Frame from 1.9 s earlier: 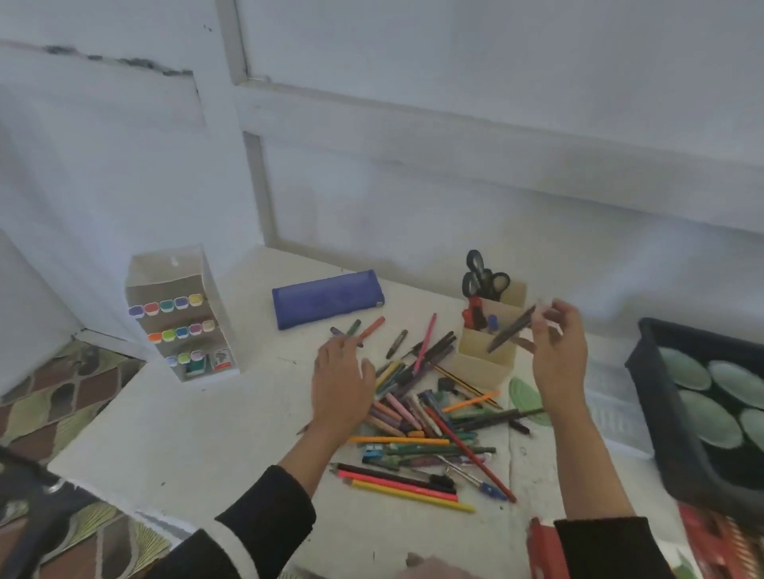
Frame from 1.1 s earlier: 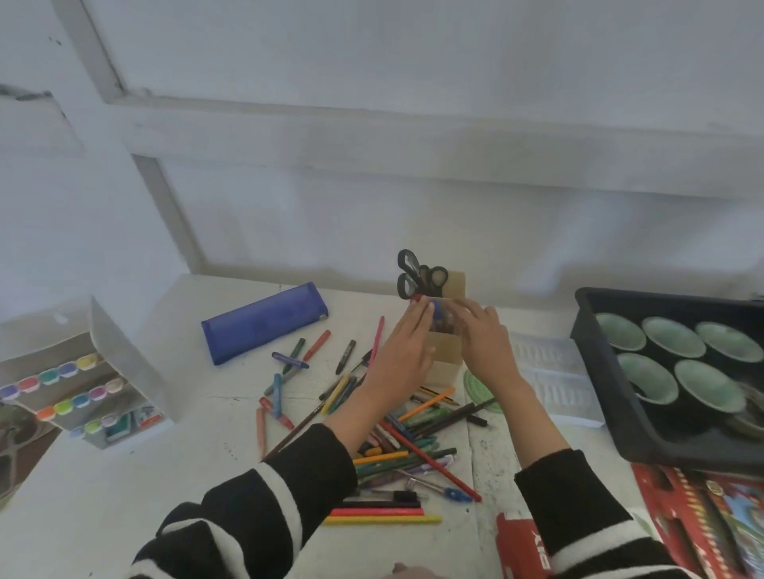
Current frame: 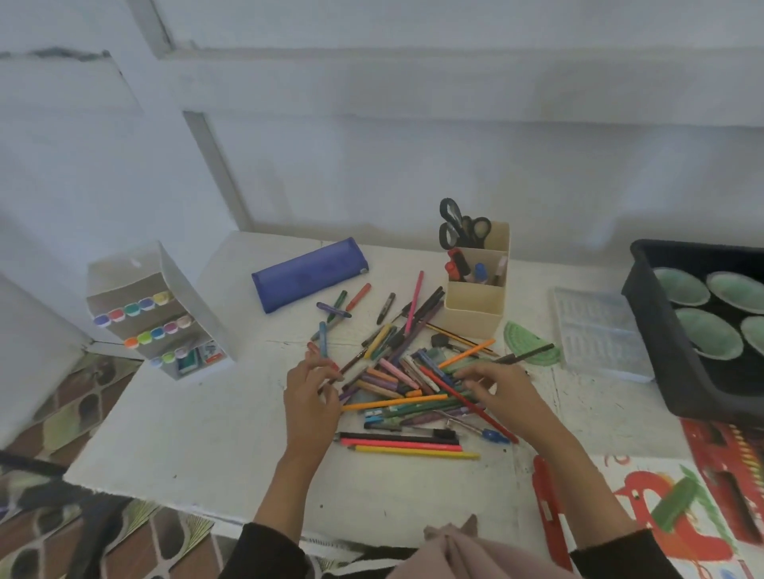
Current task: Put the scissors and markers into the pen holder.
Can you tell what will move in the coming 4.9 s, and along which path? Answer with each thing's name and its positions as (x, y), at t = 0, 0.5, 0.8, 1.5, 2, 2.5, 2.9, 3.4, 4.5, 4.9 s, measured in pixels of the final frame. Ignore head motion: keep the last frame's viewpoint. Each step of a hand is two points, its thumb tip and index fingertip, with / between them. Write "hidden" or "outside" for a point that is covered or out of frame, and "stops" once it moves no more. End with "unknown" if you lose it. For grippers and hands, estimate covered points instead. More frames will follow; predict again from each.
gray pen with black cap: hidden hidden hidden (344, 343) (426, 277) (446, 296) stops
black pen: hidden hidden hidden (449, 413) (481, 276) hidden hidden hidden hidden hidden
slim pen with black tip: hidden hidden hidden hidden hidden hidden hidden (327, 397) (443, 273) hidden
slim pen with black cap: hidden hidden hidden hidden hidden hidden hidden (452, 346) (483, 280) hidden
left hand: (324, 388)/(339, 377) (330, 406)/(338, 393) (336, 379)/(342, 376) (342, 340)/(338, 347) (397, 265)/(399, 273) (387, 296)/(394, 288) (341, 392)/(335, 382) (337, 399)/(329, 392) (428, 256)/(432, 255) (401, 274)/(410, 265)
right hand: (470, 382)/(454, 379) (420, 425)/(425, 423) (412, 431)/(413, 424) (434, 416)/(427, 411) (472, 283)/(470, 280) (470, 296)/(463, 284) (465, 353)/(457, 348) (457, 346)/(465, 348) (490, 258)/(487, 250) (480, 301)/(470, 288)

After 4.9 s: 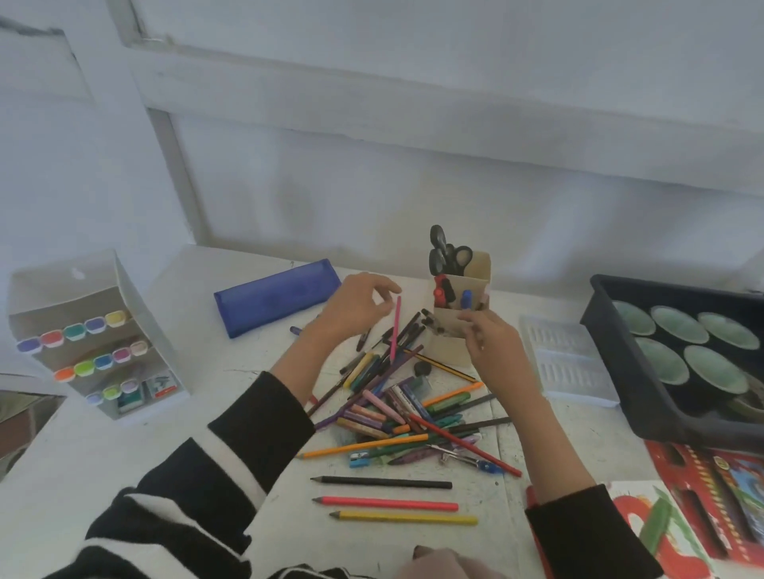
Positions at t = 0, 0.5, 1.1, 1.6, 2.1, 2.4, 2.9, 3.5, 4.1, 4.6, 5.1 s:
clear pen with black ends: hidden hidden (346, 359) (340, 352) (331, 333) (372, 306) (449, 316) (445, 322) stops
gray pen with black ends: hidden hidden hidden hidden (382, 336) (456, 308) (472, 317) (463, 327) (463, 327) hidden hidden
left hand: (390, 299)/(400, 290) (342, 359)/(344, 351) (328, 363)/(330, 357) (319, 356)/(321, 348) (315, 319)/(318, 311) (343, 289)/(346, 278) (446, 304)/(447, 299) (420, 316)/(432, 323) (430, 327)/(426, 309) (517, 406)/(535, 408) (548, 364)/(536, 364)
right hand: (470, 329)/(459, 315) (416, 367)/(401, 366) (401, 347)/(387, 350) (389, 358)/(380, 361) (370, 335)/(371, 331) (465, 273)/(464, 265) (475, 314)/(475, 309) (489, 339)/(491, 335) (498, 343)/(496, 339) (619, 449)/(602, 436) (626, 487)/(609, 468)

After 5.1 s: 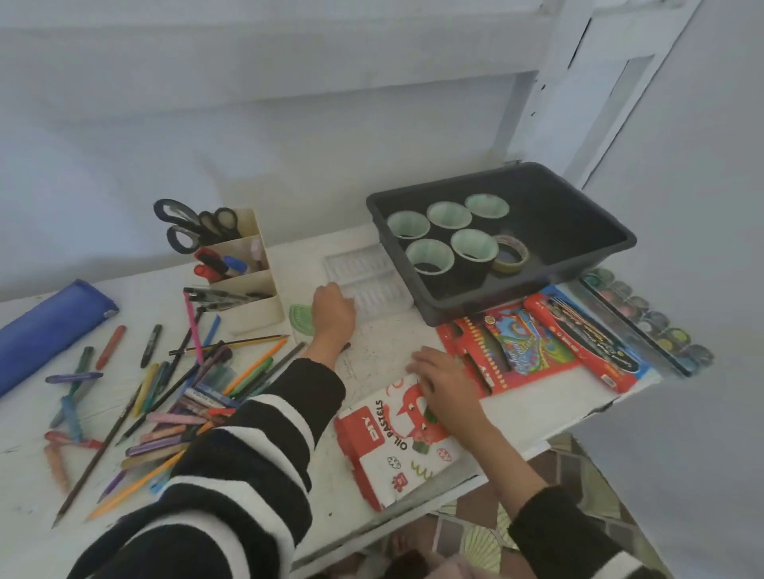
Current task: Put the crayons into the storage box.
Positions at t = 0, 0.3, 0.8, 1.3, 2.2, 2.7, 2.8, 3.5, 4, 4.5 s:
clear plastic crayon tray: (369, 281) (372, 286) (335, 309) (155, 493) outside outside outside outside stops
peach crayon: (57, 468) (57, 468) (57, 468) (57, 468) (57, 468) (57, 468) (57, 468) (16, 469) (16, 529) (12, 530)
left hand: (348, 297)/(341, 300) (340, 301)/(342, 307) (283, 329)/(285, 326) (92, 550)/(82, 556) outside outside outside outside outside outside
right hand: (421, 376)/(409, 366) (418, 375)/(407, 367) (427, 371)/(408, 358) (204, 451)/(193, 421) (143, 533)/(122, 522) (132, 520)/(121, 513) (119, 510)/(96, 511) (21, 463)/(26, 451) (7, 508)/outside (16, 510)/(11, 469)

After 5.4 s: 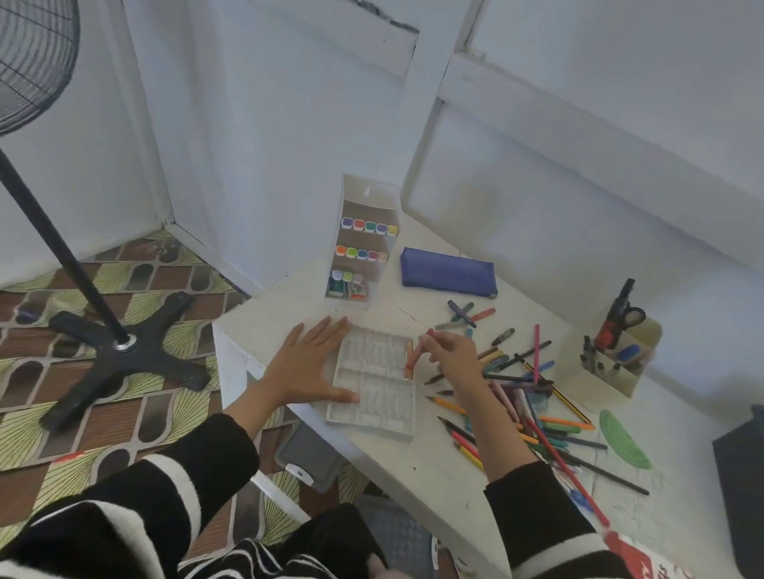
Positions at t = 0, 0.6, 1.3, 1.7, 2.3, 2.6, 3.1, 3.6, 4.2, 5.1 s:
light blue crayon: (468, 334) (468, 334) (466, 347) (465, 352) (426, 339) (403, 355) stops
gray crayon: (450, 325) (450, 325) (450, 325) (450, 325) (450, 325) (450, 325) (450, 325) (450, 325) (449, 325) (393, 350)
left hand: (358, 395)/(347, 318) (362, 394)/(350, 319) (360, 389)/(351, 321) (359, 389)/(352, 321) (362, 392)/(352, 320) (361, 390)/(352, 320) (360, 389)/(352, 321) (361, 390)/(352, 319) (351, 355)/(348, 316) (359, 380)/(350, 319)
right hand: (424, 336)/(420, 340) (406, 343)/(417, 334) (450, 338)/(435, 341) (475, 345)/(470, 340) (419, 341)/(421, 342) (398, 353)/(405, 347) (392, 360)/(398, 338) (393, 353)/(395, 344) (452, 330)/(451, 321) (386, 341)/(391, 330)

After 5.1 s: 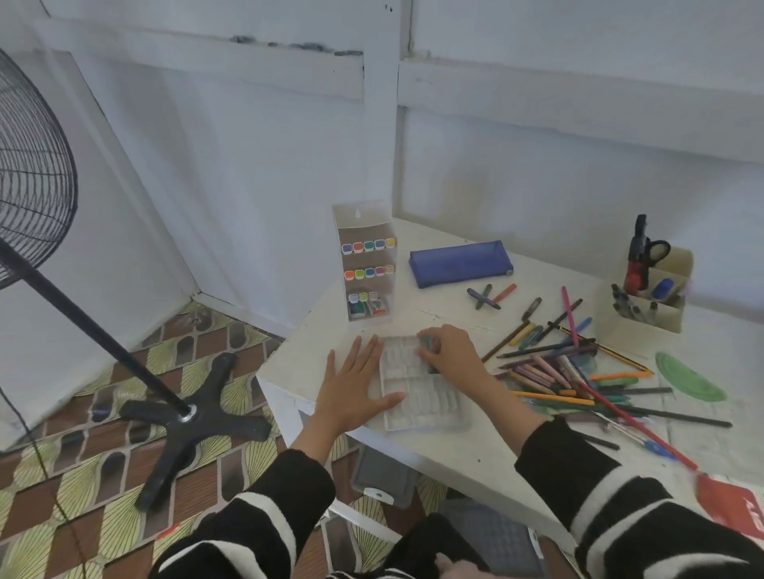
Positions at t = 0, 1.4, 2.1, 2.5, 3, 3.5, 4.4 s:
dark blue crayon: (483, 298) (483, 298) (483, 298) (470, 302) (423, 349) (420, 355) (425, 348)
right hand: (417, 346)/(419, 334) (438, 361)/(426, 346) (492, 306)/(484, 295) (479, 306)/(477, 289) (420, 345)/(414, 326) (414, 354)/(409, 337) (497, 297)/(469, 288)

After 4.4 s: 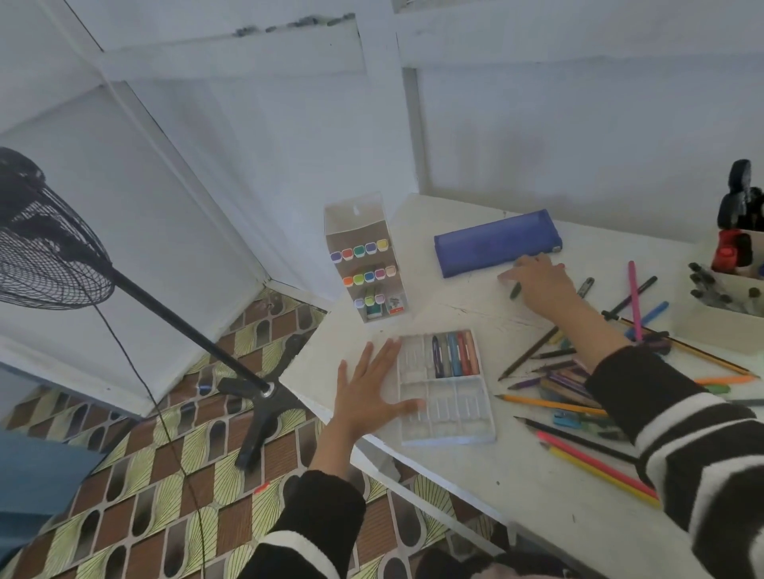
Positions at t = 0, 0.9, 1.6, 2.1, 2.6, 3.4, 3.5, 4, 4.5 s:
dark green crayon: (517, 289) (435, 350) stops
orange-red crayon: (548, 276) (548, 276) (548, 276) (548, 276) (548, 276) (492, 303) (458, 327) (424, 356) (422, 358)
right hand: (535, 283)/(502, 274) (430, 348)/(435, 341) (418, 374)/(423, 336) (418, 364)/(421, 335) (483, 305)/(473, 299) (484, 295)/(486, 293) (450, 317)/(454, 308) (415, 347)/(414, 332) (413, 370)/(415, 340)

